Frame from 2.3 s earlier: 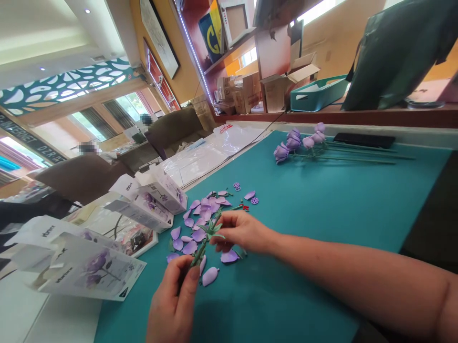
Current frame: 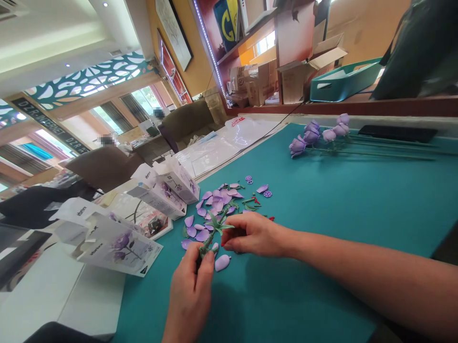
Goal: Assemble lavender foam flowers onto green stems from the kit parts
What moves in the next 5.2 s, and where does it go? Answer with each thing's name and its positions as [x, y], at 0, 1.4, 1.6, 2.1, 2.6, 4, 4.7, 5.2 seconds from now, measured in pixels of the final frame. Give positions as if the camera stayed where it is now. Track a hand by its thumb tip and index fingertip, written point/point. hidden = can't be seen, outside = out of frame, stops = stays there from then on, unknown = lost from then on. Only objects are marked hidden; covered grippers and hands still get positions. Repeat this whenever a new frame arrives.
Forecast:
green flower stem with sepals: [209, 241] [212, 244] [214, 245] [217, 247] [220, 248] [212, 244] [201, 242] [195, 239]
small red connector pin: [224, 247] [224, 249] [223, 250] hidden hidden hidden [213, 243] [209, 242]
left hand: [213, 250]/[213, 264] [215, 251]/[217, 265] [215, 252]/[218, 263] [221, 254]/[218, 271] [222, 257]/[218, 275] [217, 255]/[219, 265] [214, 254]/[208, 266] [204, 246]/[204, 248]
right hand: [225, 250]/[228, 248] [227, 250]/[228, 249] [227, 253]/[227, 251] [228, 255]/[229, 255] [229, 257]/[231, 257] [220, 253]/[226, 251] [245, 186]/[246, 194] [247, 208]/[242, 211]

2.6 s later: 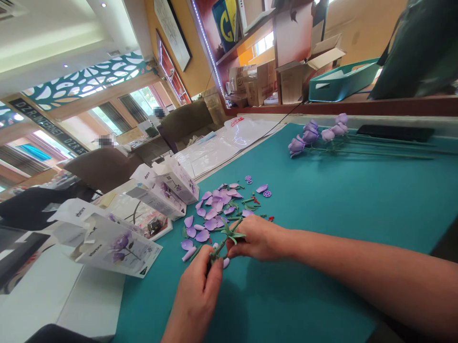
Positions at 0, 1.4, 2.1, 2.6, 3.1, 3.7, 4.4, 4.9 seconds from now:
green flower stem with sepals: [220, 248] [212, 243] [201, 242] [195, 239] [200, 241] [201, 242] [210, 245] [211, 244]
small green connector piece: hidden hidden hidden hidden hidden [228, 232] [226, 242] [225, 244]
left hand: [222, 256]/[218, 275] [217, 255]/[219, 265] [214, 254]/[208, 266] [204, 246]/[204, 248] [206, 248]/[206, 255] [207, 251]/[208, 248] [216, 253]/[217, 254] [216, 253]/[219, 254]
right hand: [229, 256]/[231, 256] [220, 252]/[226, 250] [244, 186]/[246, 194] [246, 208]/[242, 211] [240, 221]/[241, 224] [226, 246]/[226, 234] [228, 251]/[216, 246] [225, 253]/[219, 245]

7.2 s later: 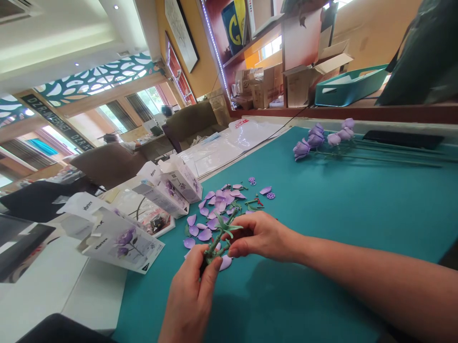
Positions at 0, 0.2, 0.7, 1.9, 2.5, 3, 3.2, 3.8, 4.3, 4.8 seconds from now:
green flower stem with sepals: [214, 246] [214, 246] [215, 250] [193, 243] [203, 245] [203, 247] [203, 249] [201, 249] [199, 251] [171, 245]
small green connector piece: [224, 251] [224, 251] [224, 253] [209, 241] hidden hidden hidden hidden hidden hidden
curled lavender petal: hidden hidden hidden [243, 230] [235, 226] [232, 232] [231, 233] [230, 237] [229, 239] [198, 229]
left hand: [219, 255]/[221, 257] [219, 256]/[219, 266] [221, 258]/[220, 273] [204, 248]/[201, 256] [210, 249]/[212, 246] [215, 251]/[213, 252] [215, 251]/[212, 253] [214, 253]/[211, 254] [212, 256]/[209, 253] [189, 246]/[183, 246]
right hand: [227, 257]/[228, 246] [227, 258]/[230, 248] [227, 263]/[238, 254] [240, 222]/[237, 224] [233, 228]/[234, 227] [227, 244]/[225, 237] [226, 247]/[225, 240] [226, 248]/[226, 242] [225, 247]/[222, 244] [242, 205]/[240, 209]

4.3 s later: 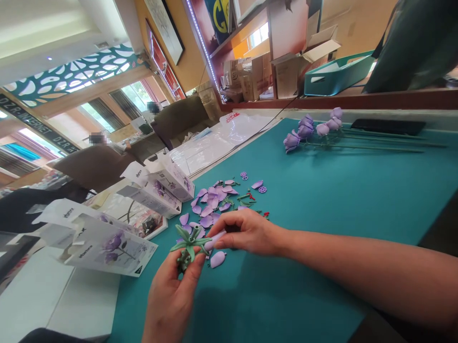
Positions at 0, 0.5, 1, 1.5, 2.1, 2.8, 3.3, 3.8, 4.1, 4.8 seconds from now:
green flower stem with sepals: [187, 252] [157, 249] [159, 252] [140, 250] [185, 240] [193, 241] [197, 240] [198, 239] [197, 239] [182, 238]
curled lavender petal: [215, 239] [185, 231] [190, 231] [175, 227] hidden hidden hidden hidden hidden [200, 226]
rounded lavender petal: [218, 259] [218, 259] [211, 265] [204, 262] [207, 230] [209, 231] [213, 229] [215, 226] [215, 224] [201, 221]
left hand: [201, 257]/[199, 253] [176, 248]/[171, 248] [179, 248]/[177, 248] [166, 247]/[164, 245] [192, 240]/[190, 244] [197, 242]/[197, 241] [200, 242]/[201, 241] [200, 242]/[200, 239] [202, 240]/[202, 238] [190, 240]/[190, 243]
right hand: [211, 248]/[210, 244] [232, 201]/[230, 206] [216, 265]/[218, 260] [216, 267]/[212, 264] [205, 235]/[212, 236] [216, 226]/[223, 232] [218, 227]/[227, 232] [216, 227]/[224, 231] [216, 224]/[226, 224] [227, 193]/[232, 202]

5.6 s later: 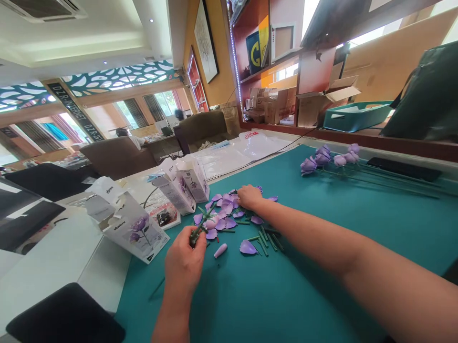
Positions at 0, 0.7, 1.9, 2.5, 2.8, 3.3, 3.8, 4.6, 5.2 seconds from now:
green flower stem with sepals: [198, 232] [194, 231] [230, 238] [228, 246] [228, 247] [229, 247] [228, 247] [230, 246] [219, 239]
curled lavender petal: [210, 222] [213, 223] [234, 216] [231, 220] [232, 220] [231, 220] [231, 220] [233, 219] [224, 217]
rounded lavender petal: [213, 220] [215, 220] hidden hidden hidden hidden hidden hidden [226, 219]
left hand: [201, 232]/[203, 237] [204, 232]/[203, 238] [238, 229]/[227, 239] [237, 231]/[233, 238] [237, 231]/[233, 239] [237, 231]/[235, 238] [237, 231]/[234, 238] [238, 231]/[235, 239] [221, 229]/[221, 239]
right hand: [236, 200]/[238, 196] [234, 221]/[242, 226] [246, 215]/[251, 221] [243, 216]/[247, 222] [243, 216]/[246, 223] [244, 218]/[245, 225] [243, 219]/[245, 225] [243, 220]/[246, 226] [248, 188]/[246, 190]

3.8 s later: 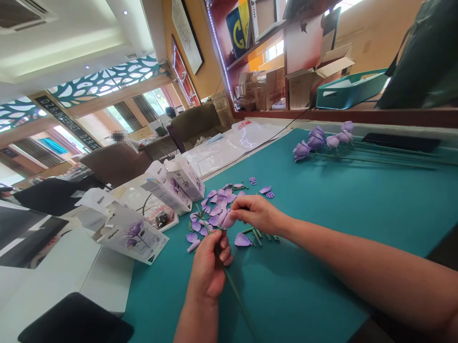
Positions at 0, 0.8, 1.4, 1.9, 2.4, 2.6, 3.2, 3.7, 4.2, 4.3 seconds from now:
green flower stem with sepals: [217, 245] [218, 244] [209, 238] [206, 237] [210, 239] [209, 240] [218, 235] [221, 236] [226, 236] [226, 236]
curled lavender petal: [218, 218] [220, 217] [213, 215] [209, 215] [213, 216] [209, 219] [218, 214] [221, 215] [225, 215] [226, 215]
rounded lavender petal: hidden hidden [215, 217] [211, 216] [215, 218] [211, 221] [220, 216] [223, 217] [227, 217] [228, 217]
pale lavender petal: [228, 220] [228, 219] [219, 215] [214, 215] [218, 216] [215, 220] [223, 214] [225, 216] [229, 215] [230, 215]
pale lavender petal: [238, 187] [238, 187] [238, 187] [236, 185] [231, 189] [233, 201] [238, 211] [236, 216] stops
left hand: [224, 228]/[223, 236] [225, 228]/[224, 236] [211, 227]/[210, 238] [208, 226]/[207, 237] [214, 228]/[215, 240] [212, 231]/[215, 237] [221, 226]/[224, 231] [224, 227]/[226, 233] [229, 226]/[230, 233] [230, 226]/[230, 234]
right hand: [230, 215]/[232, 222] [230, 216]/[233, 222] [239, 182]/[238, 184] [234, 185]/[236, 185] [229, 190]/[236, 194] [232, 200]/[236, 201] [239, 211]/[232, 211] [238, 214]/[235, 215] [239, 214]/[241, 213] [240, 215]/[241, 213]

